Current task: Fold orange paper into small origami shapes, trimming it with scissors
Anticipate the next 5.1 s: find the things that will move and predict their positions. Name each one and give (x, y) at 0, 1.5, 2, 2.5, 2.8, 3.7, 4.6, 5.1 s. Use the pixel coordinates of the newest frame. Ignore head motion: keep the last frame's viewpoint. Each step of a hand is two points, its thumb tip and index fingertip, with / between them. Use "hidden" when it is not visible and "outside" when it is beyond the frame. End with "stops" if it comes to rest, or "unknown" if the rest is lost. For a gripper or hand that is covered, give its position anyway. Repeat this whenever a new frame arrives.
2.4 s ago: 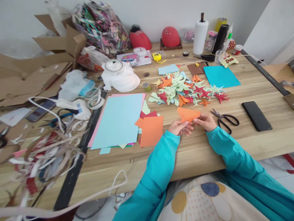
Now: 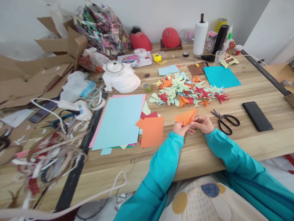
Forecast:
folded orange origami paper: (186, 117) (188, 116) (188, 116) (193, 120) (193, 120) (190, 119) (190, 119) (191, 116)
left hand: (195, 123)/(194, 125) (195, 125)/(194, 126) (195, 123)/(193, 126) (198, 129)/(196, 132) (198, 129)/(196, 131) (197, 126)/(195, 131) (198, 128)/(194, 132) (196, 127)/(194, 128)
right hand: (191, 124)/(193, 123) (193, 122)/(196, 124) (193, 121)/(196, 124) (192, 124)/(194, 132) (192, 122)/(194, 128) (193, 126)/(197, 135) (191, 126)/(196, 134) (192, 122)/(198, 131)

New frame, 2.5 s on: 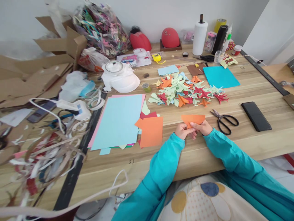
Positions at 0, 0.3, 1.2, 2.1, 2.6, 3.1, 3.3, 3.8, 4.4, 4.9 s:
left hand: (197, 129)/(195, 132) (197, 129)/(195, 131) (196, 126)/(194, 131) (197, 127)/(193, 132) (195, 127)/(193, 128) (196, 128)/(193, 130) (196, 128)/(193, 129) (195, 129)/(193, 129) (191, 122)/(189, 127) (190, 121)/(186, 129)
right hand: (191, 124)/(193, 132) (191, 122)/(193, 128) (192, 126)/(196, 135) (190, 126)/(195, 134) (191, 122)/(197, 131) (192, 122)/(198, 133) (193, 119)/(198, 132) (198, 114)/(198, 127) (192, 122)/(197, 132) (189, 128)/(192, 133)

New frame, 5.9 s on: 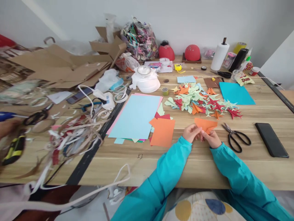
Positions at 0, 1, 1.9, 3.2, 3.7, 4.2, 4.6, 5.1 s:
left hand: (200, 126)/(198, 131) (206, 131)/(202, 133) (201, 127)/(198, 131) (204, 130)/(200, 131) (201, 127)/(199, 129) (197, 131)/(199, 129) (199, 127)/(195, 129) (201, 129)/(199, 132)
right hand: (201, 132)/(202, 140) (204, 127)/(204, 135) (212, 123)/(207, 136) (208, 124)/(205, 133) (208, 125)/(206, 135) (206, 126)/(205, 135) (201, 130)/(202, 138) (203, 128)/(205, 138)

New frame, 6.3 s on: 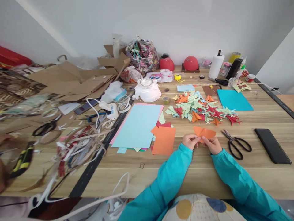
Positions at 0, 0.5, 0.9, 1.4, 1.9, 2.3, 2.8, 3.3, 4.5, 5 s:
folded orange origami paper: (204, 133) (204, 134) (203, 133) (201, 135) (202, 134) (203, 133) (201, 131) (199, 134) (200, 133) (199, 136)
left hand: (203, 137)/(200, 142) (206, 141)/(198, 143) (201, 137)/(197, 140) (195, 131)/(193, 137) (201, 136)/(198, 136) (201, 137)/(198, 136) (204, 141)/(202, 135) (201, 139)/(199, 134) (196, 136)/(196, 134) (195, 132)/(192, 131)
right hand: (202, 137)/(203, 146) (202, 138)/(203, 146) (200, 139)/(202, 147) (200, 141)/(201, 147) (204, 135)/(202, 145) (204, 136)/(206, 145) (203, 138)/(199, 137) (202, 142)/(197, 134) (208, 133)/(206, 132) (212, 131)/(206, 133)

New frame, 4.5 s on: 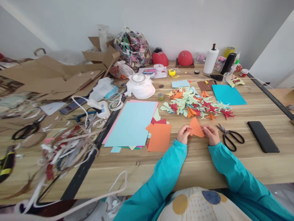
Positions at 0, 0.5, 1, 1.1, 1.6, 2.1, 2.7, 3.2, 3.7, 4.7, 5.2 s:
folded orange origami paper: (196, 128) (194, 131) (195, 134) (196, 133) (197, 133) (197, 133) (197, 134) (196, 137) stops
right hand: (203, 127)/(201, 127) (207, 125)/(201, 128) (200, 130)/(198, 129) (201, 129)/(199, 128) (201, 131)/(199, 129) (200, 133)/(198, 130) (199, 134)/(198, 130) (199, 133)/(198, 132) (199, 131)/(200, 131) (201, 128)/(200, 131) (199, 131)/(199, 130)

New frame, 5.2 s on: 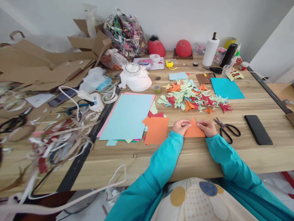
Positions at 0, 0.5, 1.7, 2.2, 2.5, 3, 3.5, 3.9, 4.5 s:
folded orange origami paper: (194, 130) (194, 130) (194, 132) (194, 133) (195, 132) (195, 132) (195, 132) (195, 133) (194, 137)
left hand: (193, 125)/(190, 122) (192, 123)/(191, 121) (196, 130)/(192, 126) (196, 130)/(192, 127) (196, 129)/(193, 126) (194, 127)/(192, 124) (195, 128)/(193, 124) (197, 130)/(194, 128) (197, 128)/(195, 129)
right hand: (197, 125)/(196, 124) (195, 126)/(197, 129) (194, 128)/(196, 131) (194, 130)/(195, 133) (195, 128)/(200, 134) (197, 125)/(200, 132) (195, 127)/(199, 133) (195, 129)/(199, 135) (193, 135)/(203, 136)

